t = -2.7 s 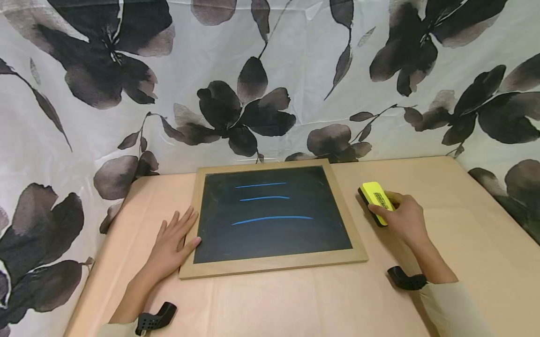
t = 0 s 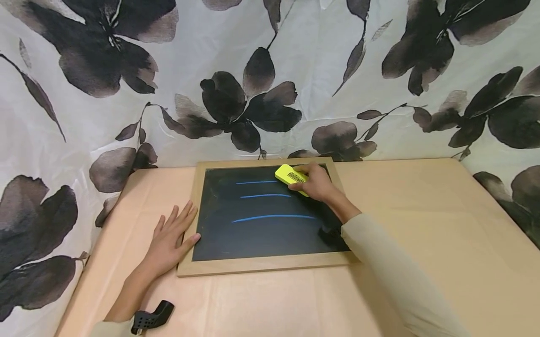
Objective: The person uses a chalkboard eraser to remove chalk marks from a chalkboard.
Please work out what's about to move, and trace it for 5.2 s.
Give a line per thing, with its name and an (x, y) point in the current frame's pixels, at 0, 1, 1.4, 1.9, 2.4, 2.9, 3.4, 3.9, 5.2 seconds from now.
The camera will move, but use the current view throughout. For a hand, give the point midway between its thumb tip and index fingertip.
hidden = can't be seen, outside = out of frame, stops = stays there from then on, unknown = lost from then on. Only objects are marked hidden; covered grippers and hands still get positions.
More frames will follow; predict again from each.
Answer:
yellow chalkboard eraser: (294, 180) (265, 177) (248, 176) (239, 176) (248, 177) (292, 176) (311, 178) (311, 178) (270, 177)
right hand: (297, 177) (268, 174) (252, 175) (243, 176) (254, 176) (297, 174) (316, 176) (315, 176) (274, 175)

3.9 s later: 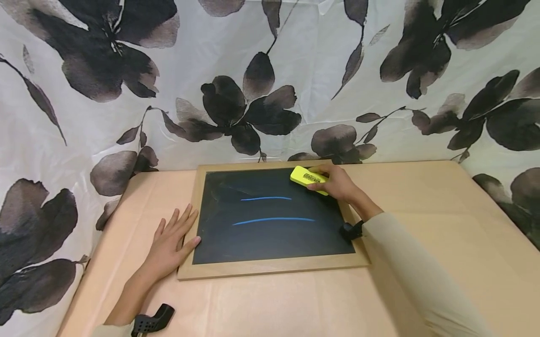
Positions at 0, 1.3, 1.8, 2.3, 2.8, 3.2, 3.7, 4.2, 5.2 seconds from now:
yellow chalkboard eraser: (310, 181) (270, 179) (249, 180) (240, 181) (247, 180) (287, 184) (308, 195) (308, 195) (293, 191)
right hand: (314, 178) (274, 178) (253, 178) (244, 181) (252, 179) (290, 182) (311, 194) (315, 195) (298, 189)

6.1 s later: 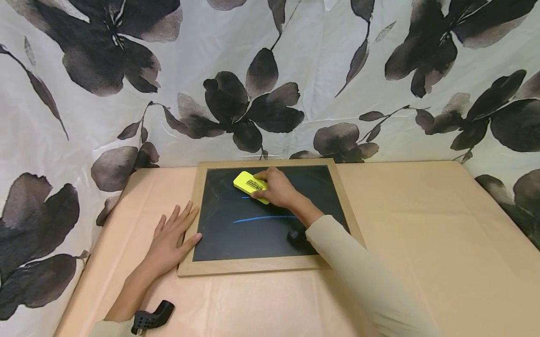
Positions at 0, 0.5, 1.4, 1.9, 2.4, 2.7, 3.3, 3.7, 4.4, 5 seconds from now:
yellow chalkboard eraser: (253, 187) (238, 188) (286, 191) (316, 193) (314, 193) (312, 193) (290, 192) (268, 191) (225, 194) (241, 197)
right hand: (258, 186) (244, 187) (292, 191) (321, 193) (320, 192) (317, 192) (295, 191) (272, 190) (231, 194) (247, 196)

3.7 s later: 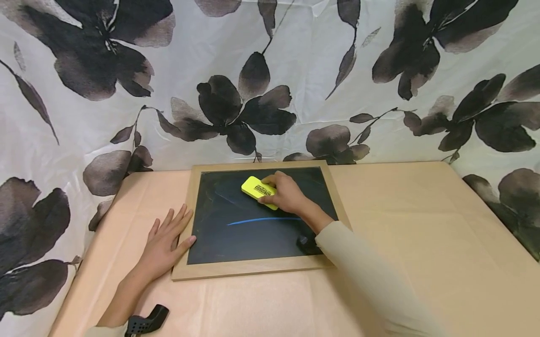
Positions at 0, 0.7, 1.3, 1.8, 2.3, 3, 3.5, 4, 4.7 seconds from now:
yellow chalkboard eraser: (262, 193) (219, 196) (235, 198) (302, 204) (315, 214) (311, 214) (286, 213) (257, 214) (225, 215)
right hand: (266, 191) (225, 196) (241, 197) (307, 205) (319, 213) (314, 213) (290, 212) (261, 212) (230, 214)

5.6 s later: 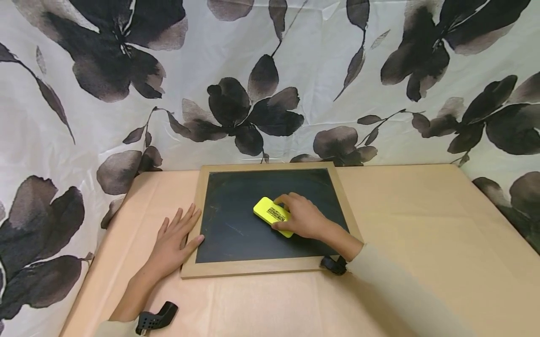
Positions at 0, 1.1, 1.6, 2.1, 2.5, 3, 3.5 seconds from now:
yellow chalkboard eraser: (275, 216) (327, 225) (307, 223) (271, 222) (243, 222) (228, 224) (244, 233)
right hand: (280, 215) (330, 224) (310, 222) (274, 221) (246, 221) (232, 223) (248, 232)

